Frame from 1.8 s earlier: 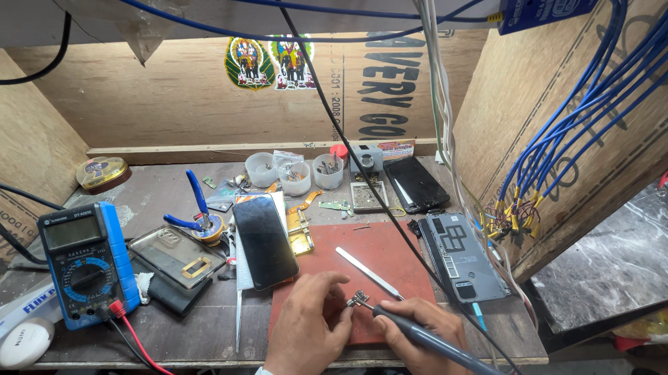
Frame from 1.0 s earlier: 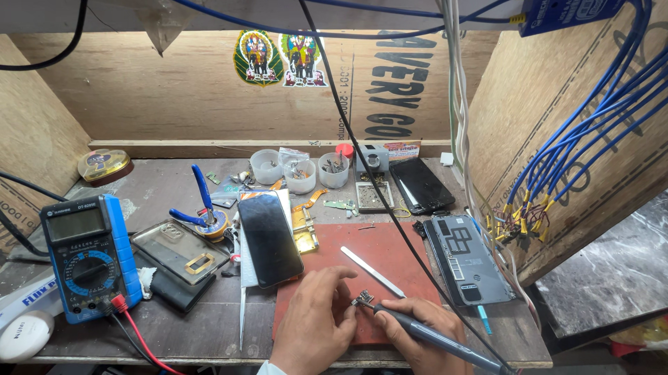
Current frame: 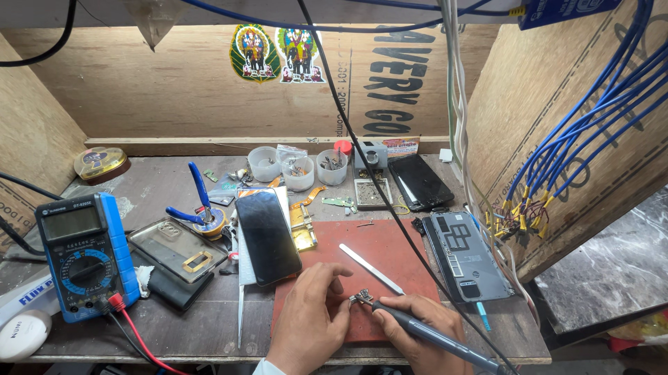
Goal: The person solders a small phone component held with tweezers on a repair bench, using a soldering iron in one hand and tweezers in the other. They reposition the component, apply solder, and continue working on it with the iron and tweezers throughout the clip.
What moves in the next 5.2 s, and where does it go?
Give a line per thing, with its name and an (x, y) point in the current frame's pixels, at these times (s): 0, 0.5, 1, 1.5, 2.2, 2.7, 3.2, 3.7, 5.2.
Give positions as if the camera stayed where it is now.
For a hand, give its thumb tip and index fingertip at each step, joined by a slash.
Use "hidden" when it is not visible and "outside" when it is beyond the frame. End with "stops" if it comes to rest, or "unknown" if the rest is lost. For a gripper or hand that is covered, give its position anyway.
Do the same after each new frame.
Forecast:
left hand: (345, 304)/(346, 276) (333, 325)/(340, 310) (336, 330)/(345, 315) stops

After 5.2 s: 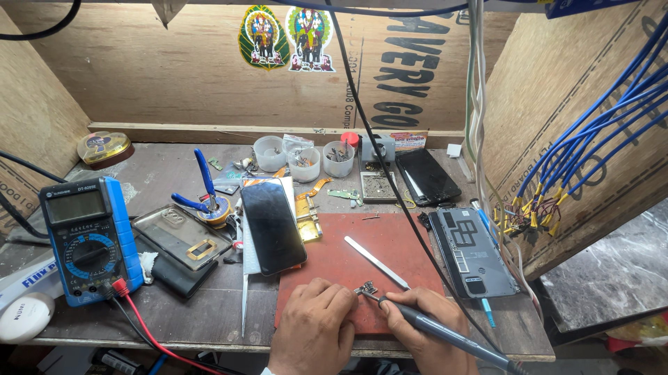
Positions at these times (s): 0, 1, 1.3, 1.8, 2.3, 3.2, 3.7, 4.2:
grey soldering iron: (438, 330) (438, 335) (437, 335) (435, 336) (438, 333) (478, 329) stops
flat metal tweezers: (377, 262) (377, 262) (377, 262) (377, 262) (377, 262) (387, 272) (346, 234) (288, 286)
left hand: (343, 322)/(350, 307) (342, 321)/(348, 308) (343, 321)/(349, 310) (342, 321)/(347, 309) (342, 319)/(347, 309) (376, 267)/(377, 263) (337, 247)/(330, 238) (298, 282)/(290, 264)
right hand: (388, 309)/(393, 300) (386, 309)/(394, 300) (385, 309)/(393, 300) (385, 310)/(393, 301) (387, 311)/(395, 300) (414, 299)/(412, 302) stops

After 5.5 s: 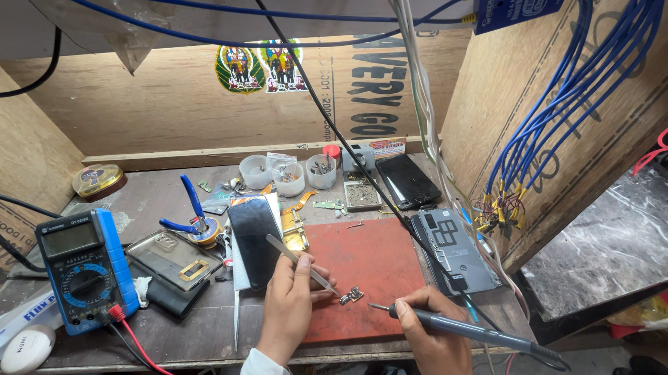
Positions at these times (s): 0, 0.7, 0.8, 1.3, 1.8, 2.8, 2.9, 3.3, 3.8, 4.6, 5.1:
grey soldering iron: (466, 330) (441, 332) (436, 334) (437, 336) (433, 337) (431, 336) (431, 335) (433, 335) (435, 336) (428, 339) (427, 339)
right hand: (402, 305)/(403, 308) (384, 313)/(386, 300) (378, 315)/(381, 301) (380, 314)/(384, 303) (376, 313)/(384, 304) (377, 313)/(384, 304) (376, 314)/(384, 304) (377, 312)/(384, 304) (380, 313)/(386, 303) (379, 318)/(387, 309) (379, 318)/(387, 309)

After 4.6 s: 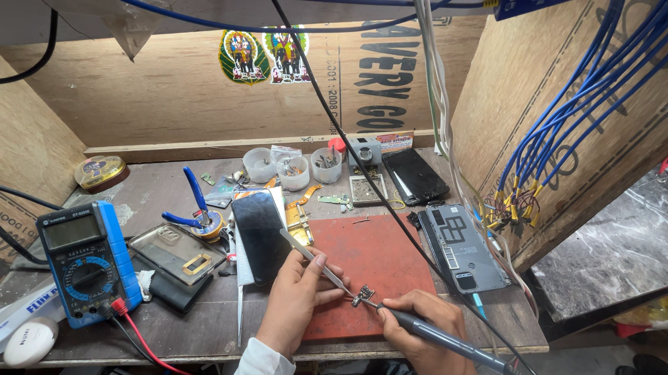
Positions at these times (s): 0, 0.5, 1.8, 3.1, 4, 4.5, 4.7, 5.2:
grey soldering iron: (434, 336) (433, 337) (430, 339) (418, 348) (419, 348) (434, 344) (455, 341) (474, 339)
flat metal tweezers: (316, 261) (317, 263) (316, 264) (315, 266) (319, 269) (300, 271) (333, 254) (348, 247)
left hand: (318, 256)/(326, 261) (319, 257)/(325, 261) (318, 258)/(325, 260) (318, 261)/(325, 264) (321, 261)/(328, 266) (303, 256)/(316, 262) (353, 262)/(341, 272) (362, 281)/(343, 267)
right hand: (385, 314)/(392, 305) (384, 315)/(392, 305) (384, 323)/(389, 310) (380, 333)/(386, 318) (382, 332)/(385, 317) (389, 322)/(392, 316) (404, 317)/(405, 310) (416, 312)/(415, 310)

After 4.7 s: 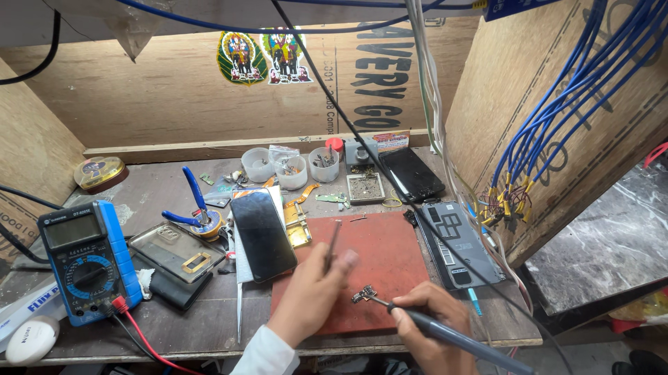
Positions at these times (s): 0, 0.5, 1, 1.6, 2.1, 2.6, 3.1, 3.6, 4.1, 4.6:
grey soldering iron: (451, 335) (469, 334) (468, 330) (461, 330) (459, 331) stops
flat metal tweezers: (331, 252) (345, 245) (353, 261) (315, 275) (316, 313) (350, 339) (352, 341) (355, 339) (358, 338) (358, 333)
small phone circuit board: (364, 295) (369, 288) (366, 290) (346, 297) stops
left hand: (350, 259)/(339, 269) (360, 278)/(341, 265) (363, 299)/(348, 283) (317, 267)/(328, 273) (329, 320)/(330, 296) (360, 366)/(368, 348) outside/(363, 368) (374, 373)/(363, 369) (372, 370)/(367, 364) (369, 357)/(366, 357)
right hand: (401, 313)/(401, 306) (412, 308)/(412, 306) (411, 299)/(413, 297) (407, 301)/(409, 298) (406, 303)/(409, 300) (404, 306)/(406, 301) stops

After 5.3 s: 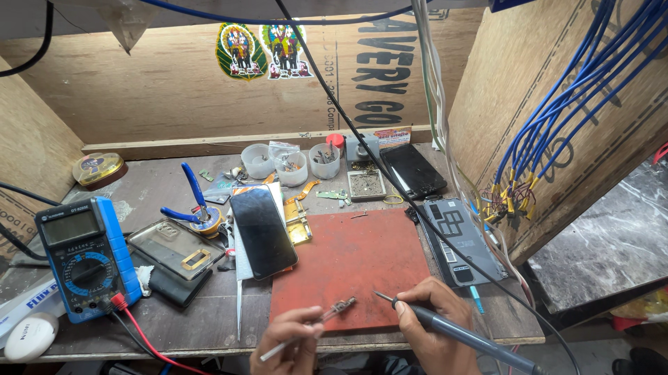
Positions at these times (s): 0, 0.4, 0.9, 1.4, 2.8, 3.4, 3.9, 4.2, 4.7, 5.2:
grey soldering iron: (455, 330) (454, 331) (422, 326) (405, 329) (394, 332) (392, 332) (391, 331) (391, 331) (391, 332) (406, 327)
flat metal tweezers: (299, 334) (302, 329) (299, 318) (305, 320) (330, 348) (323, 327) (327, 330) (331, 329) (332, 329) (319, 343)
small phone circuit board: (343, 304) (347, 305) (353, 306) (351, 309) (353, 304) (352, 306) (353, 308) (355, 309) (357, 310) (354, 300)
left hand: (319, 329)/(312, 330) (320, 322)/(313, 322) (315, 314)/(305, 312) (325, 318)/(314, 315) (349, 335)/(340, 335) (337, 321)/(330, 307) (341, 317)/(340, 307) (344, 319)/(344, 306) (348, 317)/(348, 304) (346, 325)/(341, 330)
right hand: (403, 304)/(404, 301) (401, 305)/(402, 300) (372, 303)/(372, 287) (367, 307)/(370, 291) (369, 308)/(368, 294) (368, 310)/(366, 296) (367, 311)/(367, 298) (367, 311)/(367, 299) (366, 312)/(366, 300) (375, 304)/(382, 287)

